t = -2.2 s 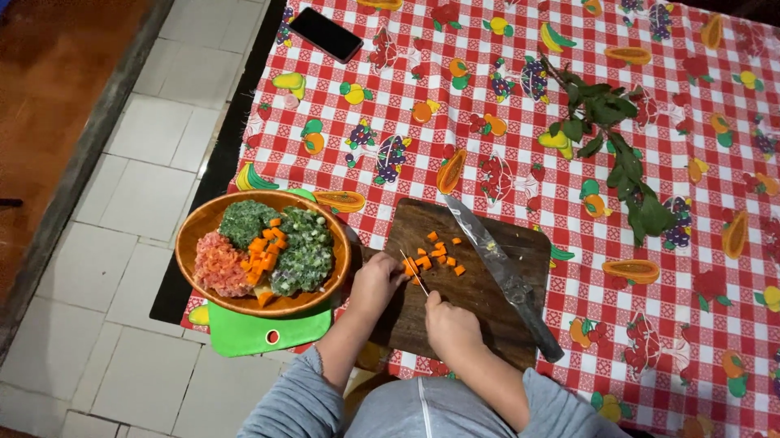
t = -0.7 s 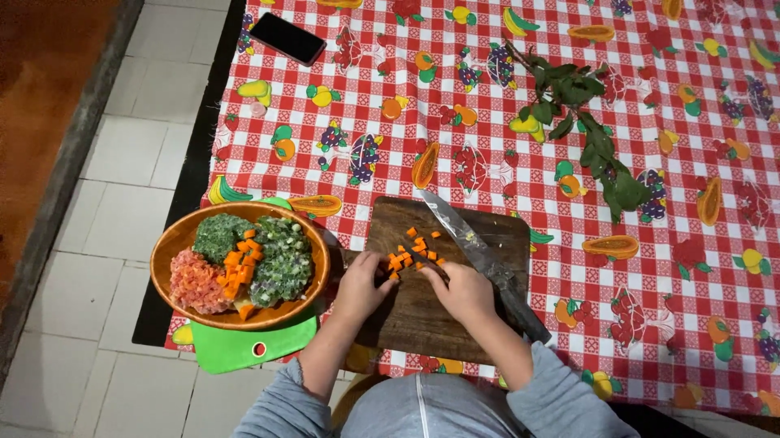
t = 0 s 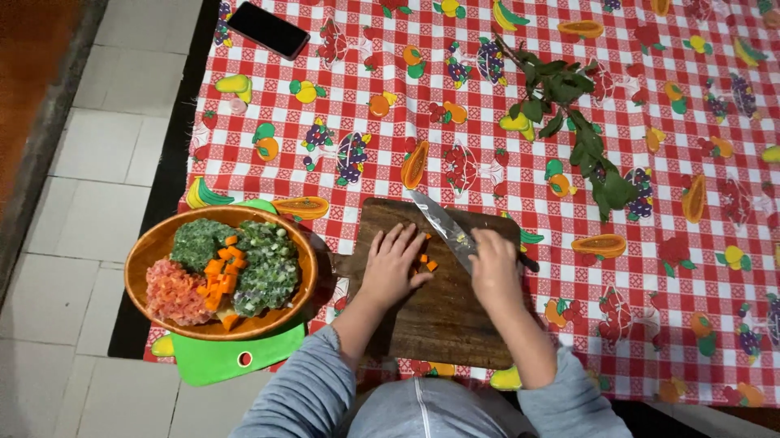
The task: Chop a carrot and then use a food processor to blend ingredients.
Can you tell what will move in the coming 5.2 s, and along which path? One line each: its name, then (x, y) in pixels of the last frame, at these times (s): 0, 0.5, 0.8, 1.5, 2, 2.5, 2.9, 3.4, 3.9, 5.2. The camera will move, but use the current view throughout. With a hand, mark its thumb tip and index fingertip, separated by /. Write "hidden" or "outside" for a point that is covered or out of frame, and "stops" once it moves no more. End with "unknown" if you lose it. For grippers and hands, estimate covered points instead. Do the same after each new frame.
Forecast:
diced carrot pieces: (422, 258) (411, 255) (404, 249) (203, 244) stops
left hand: (430, 277)/(418, 231) (408, 265)/(406, 249) (395, 232)/(389, 229) (200, 225)/(195, 230) (236, 230)/(236, 224) (260, 233)/(241, 214) (347, 318)/(347, 307) (334, 320)/(332, 309) (298, 316)/(304, 289) (285, 339)/(281, 323)
right hand: (470, 258)/(476, 230) (425, 263)/(417, 242) (420, 266)/(415, 250) (292, 279)/(290, 267) (354, 267)/(355, 251) (354, 286)/(350, 254) (360, 274)/(356, 270) (255, 267)/(251, 257) (357, 281)/(356, 275) (303, 268)/(305, 266)

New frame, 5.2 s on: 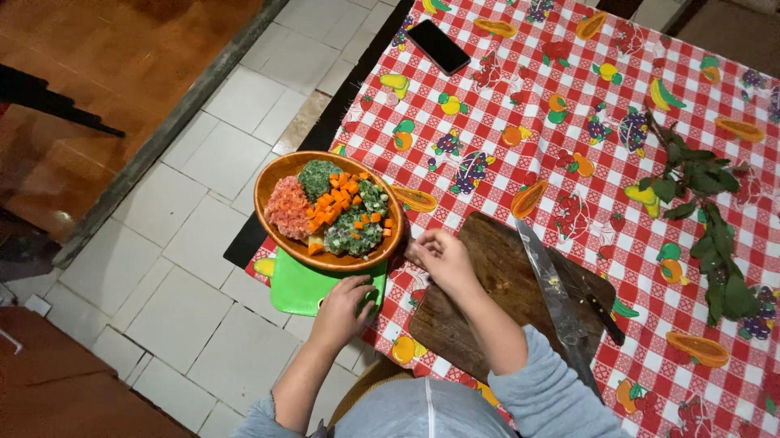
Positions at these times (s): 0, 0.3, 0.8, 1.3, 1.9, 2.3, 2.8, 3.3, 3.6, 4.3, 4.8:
left hand: (371, 303)/(371, 289) (386, 304)/(385, 288) (449, 322)/(450, 307) (464, 303)/(464, 280) outside/(299, 395) outside outside outside outside outside outside
right hand: (413, 248)/(414, 247) (452, 272)/(455, 269) (556, 341)/(579, 329) (594, 326)/(579, 296) (418, 333)/(364, 344) outside outside outside outside outside outside

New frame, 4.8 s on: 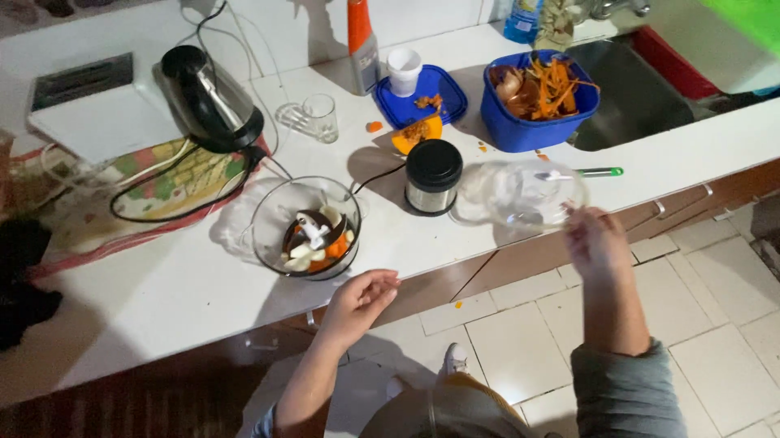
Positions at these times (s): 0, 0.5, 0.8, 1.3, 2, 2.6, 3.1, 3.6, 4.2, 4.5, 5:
clear plastic food processor lid: (536, 197) (340, 207) (304, 219) (305, 226) (304, 225) (304, 225) (302, 225) (302, 225) (321, 215) stops
black and steel food processor motor unit: (433, 176) (433, 176) (433, 176) (433, 176) (433, 176) (435, 158) (438, 142) (392, 141) (425, 180) (424, 179) (432, 171)
left hand: (392, 294)/(395, 278) (239, 219)/(252, 205) (227, 235)/(234, 228) (240, 241)/(242, 238) (239, 240)/(234, 239) (271, 233)/(234, 215) (326, 243)/(300, 207) (287, 238)/(263, 210) (331, 165)/(324, 145) (375, 124)/(372, 119) (377, 138)/(377, 129)
right hand: (582, 208)/(584, 208) (418, 185)/(410, 184) (357, 193)/(357, 195) (355, 197)/(357, 192) (410, 197)/(448, 131) (426, 168)/(466, 127) (483, 113)/(455, 98) (413, 128)/(437, 93) (415, 203)/(454, 152) (414, 212)/(448, 156) (421, 219)/(441, 156)

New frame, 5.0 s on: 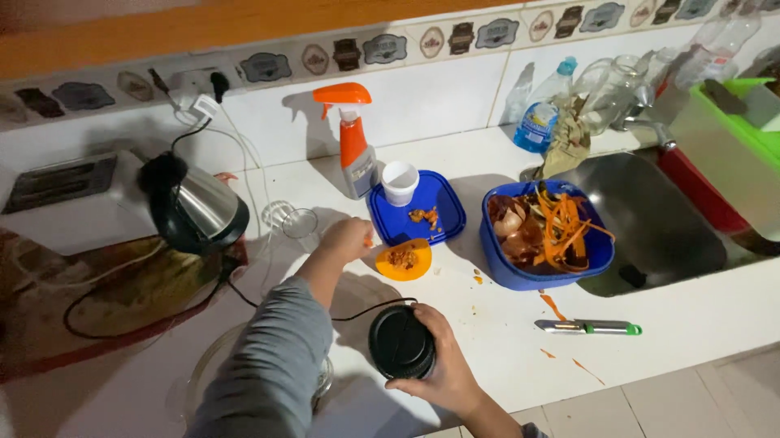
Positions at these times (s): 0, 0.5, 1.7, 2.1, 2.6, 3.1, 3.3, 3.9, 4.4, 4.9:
clear plastic food processor lid: (250, 380) (250, 380) (234, 380) (252, 380) (253, 389) stops
black and steel food processor motor unit: (402, 342) (396, 352) (364, 378) (364, 378) (364, 378) (378, 366) (387, 353) (296, 334) (169, 417) (170, 420)
small round carrot slice: (368, 242) (372, 285) (266, 426) (247, 433) (247, 433) (247, 433) (247, 433) hidden hidden hidden
left hand: (366, 244)/(368, 235) (373, 292)/(377, 266) outside outside outside/(186, 399) outside/(126, 418) outside/(137, 414) outside/(145, 427) outside outside/(174, 397)
right hand: (389, 386)/(419, 311) (396, 389)/(428, 335) (312, 379)/(290, 367) (336, 392)/(311, 380) (336, 396)/(310, 379) (380, 375)/(422, 309) (389, 352)/(430, 301) (317, 323)/(371, 260) (196, 409)/(229, 320) (193, 419)/(220, 335)

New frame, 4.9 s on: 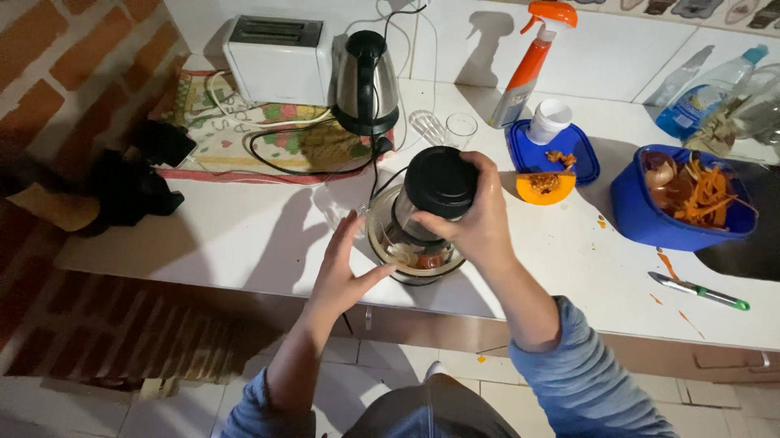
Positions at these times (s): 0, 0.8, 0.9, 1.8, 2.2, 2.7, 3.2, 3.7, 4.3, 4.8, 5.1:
black and steel food processor motor unit: (435, 195) (431, 194) (433, 195) (438, 200) (441, 217) (426, 207) stops
left hand: (392, 270)/(363, 216) (410, 269)/(367, 210) (410, 268)/(367, 212) (420, 245)/(376, 143) (507, 140)/(496, 70) (426, 295)/(377, 225) (424, 290)/(378, 221) (426, 291)/(378, 222) (422, 286)/(376, 215) (422, 285)/(374, 212) (431, 281)/(373, 212)
right hand: (414, 218)/(467, 154) (433, 234)/(443, 150) (423, 234)/(447, 155) (416, 234)/(475, 154) (385, 217)/(379, 146) (381, 215)/(388, 155) (383, 214)/(385, 155) (385, 214)/(385, 153) (384, 215)/(386, 145) stops

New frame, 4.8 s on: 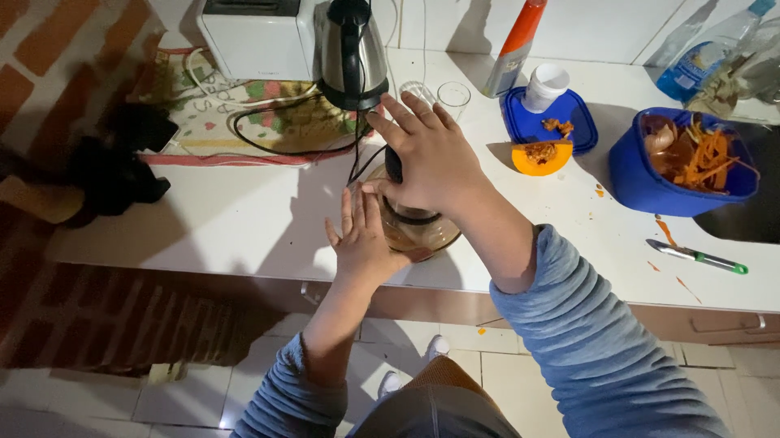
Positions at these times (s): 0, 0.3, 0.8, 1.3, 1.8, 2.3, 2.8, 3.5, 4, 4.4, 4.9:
right hand: (367, 190)/(373, 113) (372, 189)/(373, 112) (368, 192)/(372, 109) (367, 193)/(378, 104) (370, 186)/(379, 111) (371, 178)/(380, 107) (371, 171)/(387, 109) (373, 182)/(388, 108) (372, 189)/(387, 108) stops

